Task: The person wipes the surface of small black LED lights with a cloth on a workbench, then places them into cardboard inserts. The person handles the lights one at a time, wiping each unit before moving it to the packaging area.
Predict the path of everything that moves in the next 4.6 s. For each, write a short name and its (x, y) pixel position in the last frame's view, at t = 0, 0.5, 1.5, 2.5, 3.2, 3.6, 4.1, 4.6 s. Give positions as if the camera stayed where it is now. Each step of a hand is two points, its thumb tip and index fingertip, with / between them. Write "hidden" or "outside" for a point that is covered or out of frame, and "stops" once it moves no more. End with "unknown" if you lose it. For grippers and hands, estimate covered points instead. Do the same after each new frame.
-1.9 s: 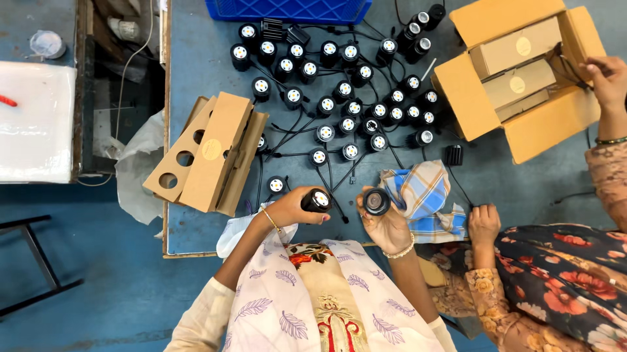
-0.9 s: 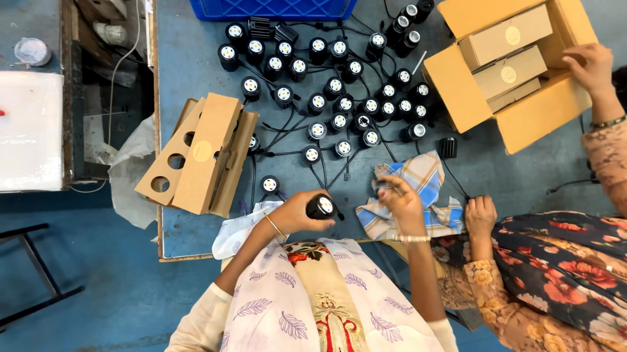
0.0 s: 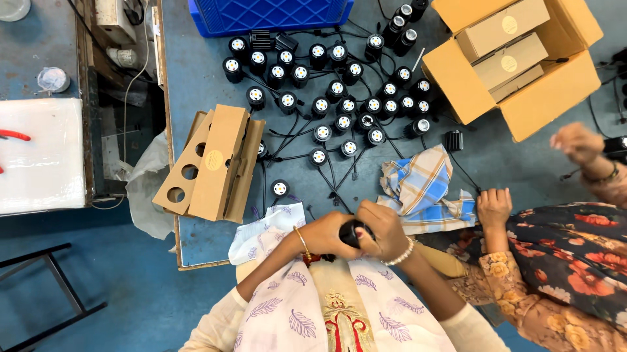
black LED light: (353, 233) (350, 216) (453, 39) hidden (425, 110) stops
black LED light: (280, 189) (280, 189) (280, 189) (280, 189) (280, 189) (280, 189) (275, 196) (308, 204)
blue plaid cloth: (423, 191) (423, 191) (423, 191) (423, 191) (423, 191) (423, 191) (423, 198) (400, 200)
long cardboard box with lid: (224, 163) (224, 163) (224, 163) (213, 164) (213, 170) (209, 174) (217, 164) (217, 164)
black round lens cap: hidden hidden hidden hidden hidden (278, 174) (353, 184) hidden
left hand: (356, 254)/(356, 239) (356, 235)/(342, 222) (276, 156)/(260, 137) (198, 174)/(174, 165) (202, 187)/(172, 163) (214, 188)/(182, 169) (286, 203)/(270, 179) (318, 214)/(313, 195)
right hand: (357, 227)/(361, 221) (351, 200)/(356, 210) (452, 47)/(458, 43) unknown

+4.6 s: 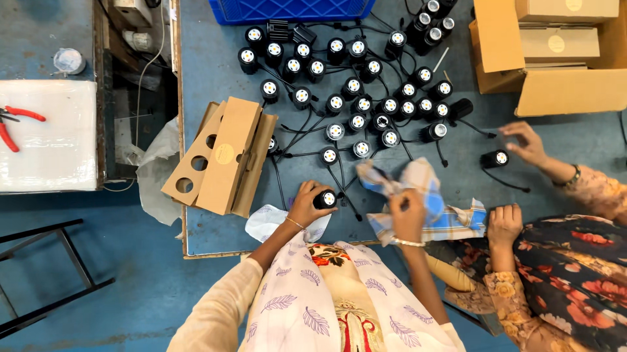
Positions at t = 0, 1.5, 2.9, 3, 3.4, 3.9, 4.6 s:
blue plaid cloth: (416, 200) (381, 201) (384, 198) (383, 196) (392, 194) (389, 203) (399, 199)
right hand: (392, 197)/(396, 199) (337, 198)/(341, 187) (385, 178)/(387, 179) (387, 176)/(391, 178) (415, 183)/(406, 181) (340, 198)/(340, 191) (361, 187)/(359, 179)

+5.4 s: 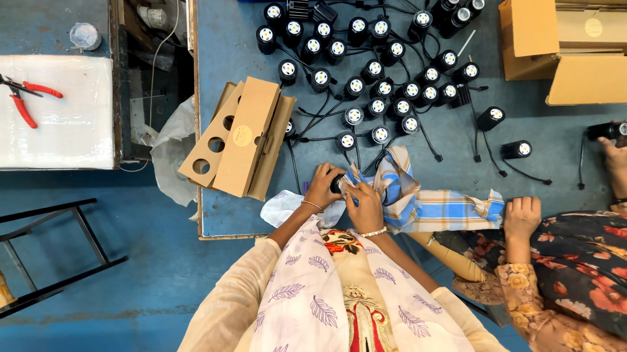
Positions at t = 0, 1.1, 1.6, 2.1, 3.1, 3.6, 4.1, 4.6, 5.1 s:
blue plaid cloth: (407, 196) (438, 204) (417, 194) (417, 194) (409, 198) (405, 195) stops
right hand: (347, 196)/(345, 186) (477, 159)/(478, 156) (355, 190)/(356, 185) (348, 189)/(349, 182) (364, 188)/(361, 186) (348, 192)/(347, 175) (365, 194)/(359, 190) (357, 189)/(353, 181) (351, 186)/(349, 182)

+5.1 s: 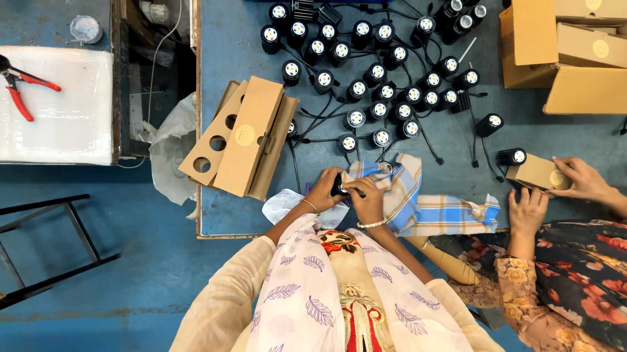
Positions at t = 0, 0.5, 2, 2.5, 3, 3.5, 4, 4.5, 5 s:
blue plaid cloth: (407, 196) (419, 193) (430, 194) (430, 194) (429, 195) (403, 197) (400, 202) (404, 207) (414, 208)
black round lens cap: (385, 168) (385, 168) (365, 184) (382, 177) stops
right hand: (351, 188)/(348, 185) (454, 170)/(458, 162) (359, 192)/(365, 176) (381, 177)/(392, 169) (405, 185)/(413, 174) (349, 194)/(345, 183) (344, 195)/(346, 189) (344, 204)/(347, 190) (346, 204)/(346, 195)

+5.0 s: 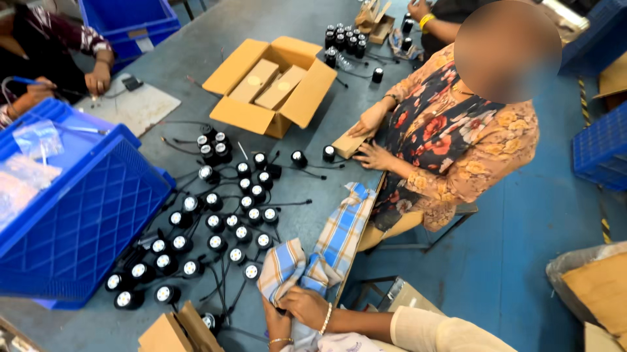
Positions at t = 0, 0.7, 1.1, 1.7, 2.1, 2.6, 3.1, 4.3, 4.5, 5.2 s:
black LED light: hidden hidden (283, 306) (284, 308) (285, 310) (269, 309) (301, 269) (366, 170) stops
blue plaid cloth: (318, 254) (324, 255) (319, 258) (319, 267) (316, 263) (322, 253) (322, 253) (309, 256) (307, 269) (319, 308)
long cardboard box with lid: (181, 334) (181, 334) (181, 334) (181, 334) (181, 334) (181, 334) (181, 334) (181, 334) (181, 334) (203, 351)
black round lens cap: (299, 259) (299, 259) (299, 259) (299, 259) hidden hidden hidden hidden hidden (315, 255)
left hand: (294, 302)/(265, 282) (293, 300)/(278, 284) (294, 308)/(279, 293) (292, 306)/(285, 292) (293, 306)/(276, 286) (290, 310)/(270, 298) (312, 280)/(294, 255) (315, 256)/(294, 246) (299, 277)/(292, 276) outside
right hand: (289, 310)/(281, 305) (287, 299)/(275, 281) (286, 297)/(281, 291) (287, 307)/(284, 306) (291, 299)/(287, 297) (298, 297)/(288, 282) (311, 282)/(294, 255) (361, 176)/(370, 159) (345, 188)/(345, 183) (316, 257)/(309, 249)

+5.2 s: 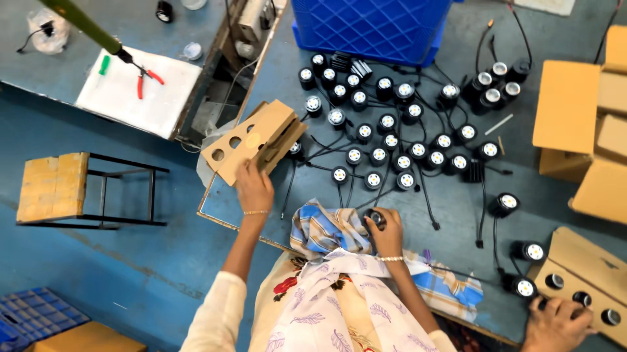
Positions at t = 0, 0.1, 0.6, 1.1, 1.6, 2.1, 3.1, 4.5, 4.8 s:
long cardboard box with lid: (265, 142) (261, 141) (253, 150) (249, 158) (249, 155) (259, 146) (253, 141) stops
black round lens cap: (374, 219) (379, 220) (366, 204) hidden hidden hidden hidden hidden hidden
black LED light: (504, 204) (504, 204) (504, 204) (504, 204) (504, 204) (504, 204) (504, 204) (501, 184) (452, 188)
black LED light: (528, 251) (528, 251) (528, 251) (528, 251) (528, 251) (528, 251) (528, 251) (537, 224) (513, 218)
left hand: (266, 173)/(255, 158) (255, 166)/(234, 145) (238, 157)/(232, 148) (233, 164)/(233, 156) (230, 162)/(233, 156) (236, 156)/(236, 152) (281, 148)/(283, 137) (496, 201)/(498, 177) (448, 204)/(445, 180)
right hand: (367, 220)/(374, 210) (370, 221)/(377, 213) (365, 189)/(361, 192) (273, 135)/(274, 128) (234, 168)/(239, 160) (245, 179)/(248, 174) (597, 275)/(599, 277) (525, 227)/(553, 222) (505, 221)/(524, 208)

